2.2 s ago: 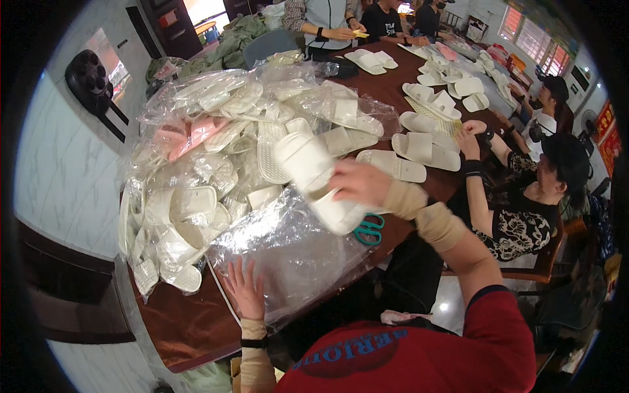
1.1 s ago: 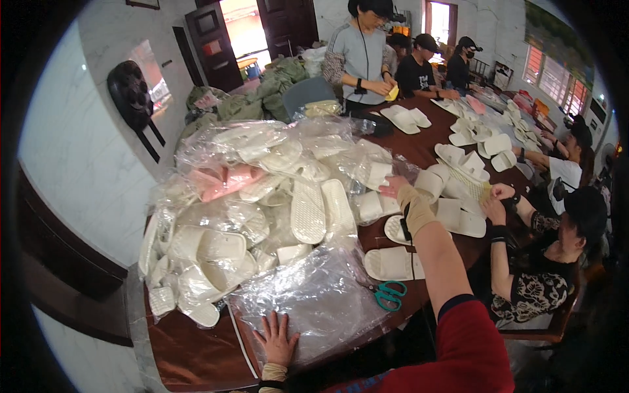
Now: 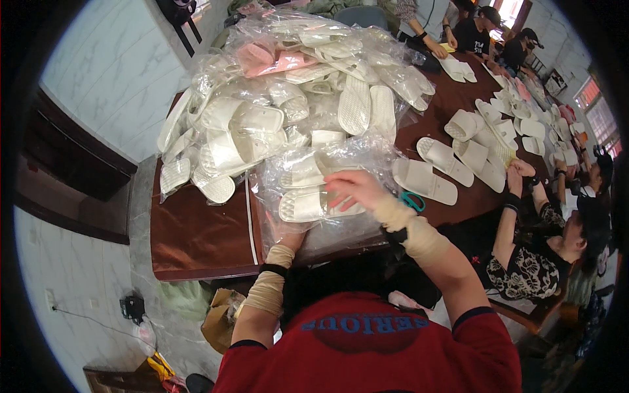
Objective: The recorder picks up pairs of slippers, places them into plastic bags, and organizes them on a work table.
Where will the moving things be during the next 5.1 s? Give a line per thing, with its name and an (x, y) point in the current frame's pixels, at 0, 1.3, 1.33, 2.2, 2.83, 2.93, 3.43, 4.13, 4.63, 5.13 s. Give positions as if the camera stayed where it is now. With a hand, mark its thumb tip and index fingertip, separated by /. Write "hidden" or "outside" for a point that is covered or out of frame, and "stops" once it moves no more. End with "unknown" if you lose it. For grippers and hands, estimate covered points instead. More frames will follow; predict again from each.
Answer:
white slipper: (313, 174) (320, 179) (319, 180) (318, 186) (320, 172) (329, 171) (404, 165) (342, 183) stops
white slipper: (316, 205) (322, 208) (322, 209) (317, 216) (314, 206) (327, 207) (398, 199) (341, 224) stops
clear plastic bag: (324, 187) (327, 192) (325, 193) (323, 202) (314, 200) (315, 200) (317, 198) (312, 204) stops
left hand: (307, 224)/(297, 204) (314, 224)/(304, 203) (314, 225)/(304, 204) (312, 225)/(303, 199) (258, 225)/(254, 216) (251, 229)/(247, 218) (288, 234)/(278, 207) unknown
right hand: (339, 177)/(334, 178) (369, 185)/(365, 175) (365, 186)/(360, 173) (357, 213)/(347, 194) (363, 200)/(355, 177) (370, 197)/(361, 176) (438, 191)/(432, 171) (385, 199)/(366, 187) (431, 187)/(426, 166) (406, 203)/(405, 190)

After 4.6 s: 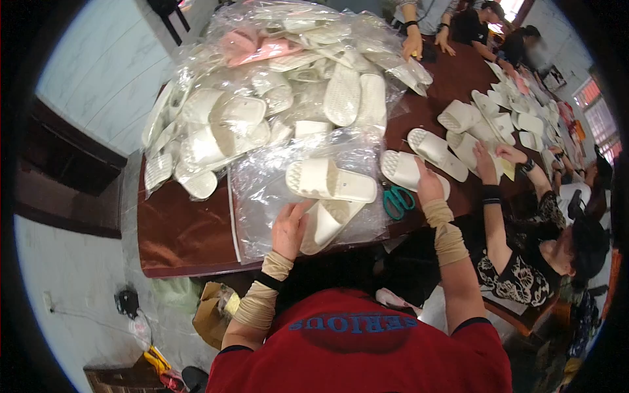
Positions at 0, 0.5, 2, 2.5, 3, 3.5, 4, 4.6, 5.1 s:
white slipper: (331, 181) (331, 179) (303, 186) (281, 182) (280, 170) (329, 187) (319, 187) (369, 213) (367, 211)
white slipper: (330, 222) (330, 222) (330, 222) (330, 222) (330, 222) (330, 222) (330, 222) (322, 209) (317, 205)
teal-handled scissors: (396, 199) (391, 200) (344, 184) (404, 201) stops
left hand: (304, 217)/(306, 205) (308, 203)/(308, 201) (279, 178)/(278, 175) (247, 165)/(249, 160) (194, 189)/(193, 185) (143, 305)/(140, 303) (253, 258)/(251, 249) (311, 248)/(295, 220) (292, 238)/(292, 226)
right hand: (423, 181)/(418, 159) (396, 198)/(396, 184) (356, 190)/(347, 172) (409, 197)/(406, 183) (312, 176)/(308, 166) (365, 176)/(350, 171) (317, 186)/(322, 174) (385, 233)/(377, 218) (388, 230)/(382, 222)

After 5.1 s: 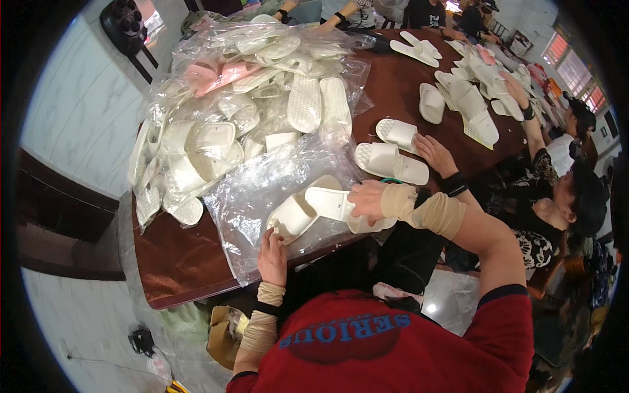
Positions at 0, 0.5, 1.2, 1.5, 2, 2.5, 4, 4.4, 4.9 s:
white slipper: (346, 208) (330, 203) (323, 214) (330, 224) (346, 135) (403, 93) stops
white slipper: (299, 212) (291, 219) (287, 223) (295, 236) (328, 110) (403, 99) stops
pair of white slippers: (319, 104) (319, 104) (319, 104) (319, 104) (319, 104) (312, 100) (259, 150) (271, 193) (279, 195)
clear plastic bag: (323, 108) (323, 108) (323, 108) (323, 108) (321, 104) (319, 99) (264, 156) (287, 199) (291, 204)
left hand: (281, 247)/(279, 236) (266, 241)/(259, 229) (260, 242)/(260, 237) (263, 243)/(263, 237) (252, 244)/(258, 235) (268, 246)/(268, 236) (297, 240)/(288, 224) stops
right hand: (371, 223)/(364, 216) (358, 205)/(352, 207) (355, 214)/(355, 216) (347, 222)/(346, 223) (370, 155)/(367, 145) (318, 124)/(313, 102) (285, 183)/(284, 177) (358, 165)/(357, 166) (334, 182)/(347, 163)

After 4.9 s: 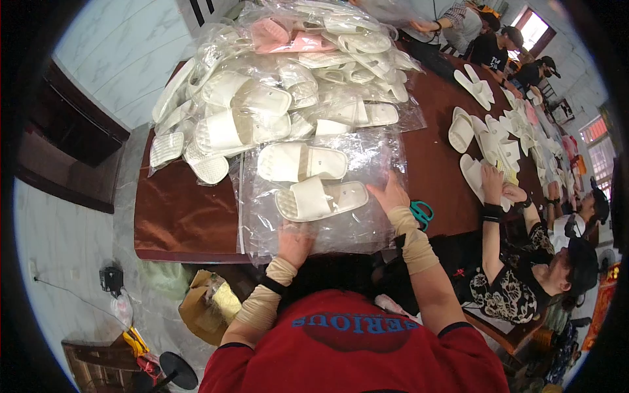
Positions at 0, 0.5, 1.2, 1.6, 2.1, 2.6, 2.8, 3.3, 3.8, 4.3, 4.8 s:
pair of white slippers: (313, 181) (309, 193) (310, 194) (310, 194) (309, 196) (309, 196) (307, 198) (294, 200) (311, 184) (392, 176) (366, 194)
left hand: (314, 233)/(308, 215) (310, 248)/(307, 229) (314, 247)/(311, 227) (314, 248)/(313, 229) (313, 248)/(312, 229) (315, 248)/(312, 231) (312, 250)/(308, 233) (309, 250)/(306, 234) (273, 250)/(276, 236) (276, 207)/(266, 185) (272, 207)/(263, 185)
right hand: (371, 187)/(387, 173) (374, 185)/(383, 175) (370, 181)/(370, 179) (363, 188)/(366, 183) (381, 196)/(368, 186) (354, 204)/(352, 186) (353, 213)/(348, 197) (329, 196)/(331, 182) (345, 184)/(349, 168) (425, 171)/(428, 162) (400, 187)/(404, 181)

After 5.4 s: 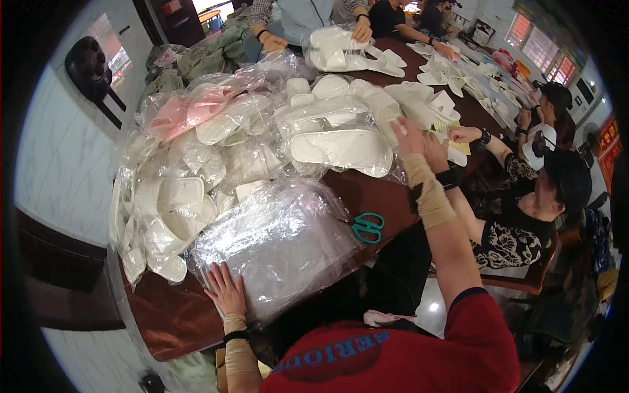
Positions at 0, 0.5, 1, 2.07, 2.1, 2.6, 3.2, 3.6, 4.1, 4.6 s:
pair of white slippers: (339, 138) (313, 137) (248, 256) (265, 253) (263, 254) (254, 253) (267, 262) (271, 253) (336, 200) (388, 106)
clear plastic bag: (339, 138) (311, 131) (258, 255) (276, 252) (274, 253) (270, 249) (277, 252) (282, 244) (271, 246) (274, 243)
right hand: (391, 125)/(402, 117) (317, 81)/(316, 77) (288, 232)/(290, 235) (292, 234)/(297, 224) (290, 239)/(294, 229) (270, 234)/(261, 212) (299, 258)/(285, 245) (295, 251)/(283, 238) (371, 183)/(360, 169) (389, 134)/(396, 127)

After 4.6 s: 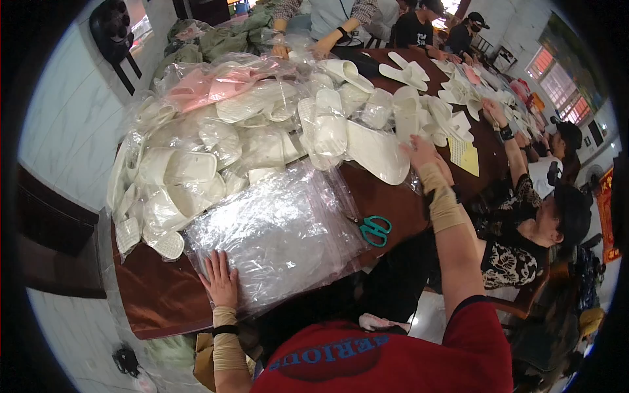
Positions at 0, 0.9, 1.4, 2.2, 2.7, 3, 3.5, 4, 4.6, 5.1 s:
pair of white slippers: (376, 152) (237, 246) (246, 238) (270, 243) (276, 232) (276, 235) (266, 239) (256, 232) (304, 219) (228, 273)
clear plastic bag: (381, 155) (249, 244) (258, 238) (281, 243) (282, 237) (282, 237) (276, 238) (270, 239) (278, 240) hidden
right hand: (405, 143)/(412, 137) (297, 191)/(280, 179) (274, 166)/(278, 160) (305, 228)/(309, 212) (311, 211)/(311, 199) (313, 219)/(316, 203) (304, 222)/(302, 208) (305, 223)/(302, 213) (353, 198)/(351, 188) (331, 243)/(336, 216)

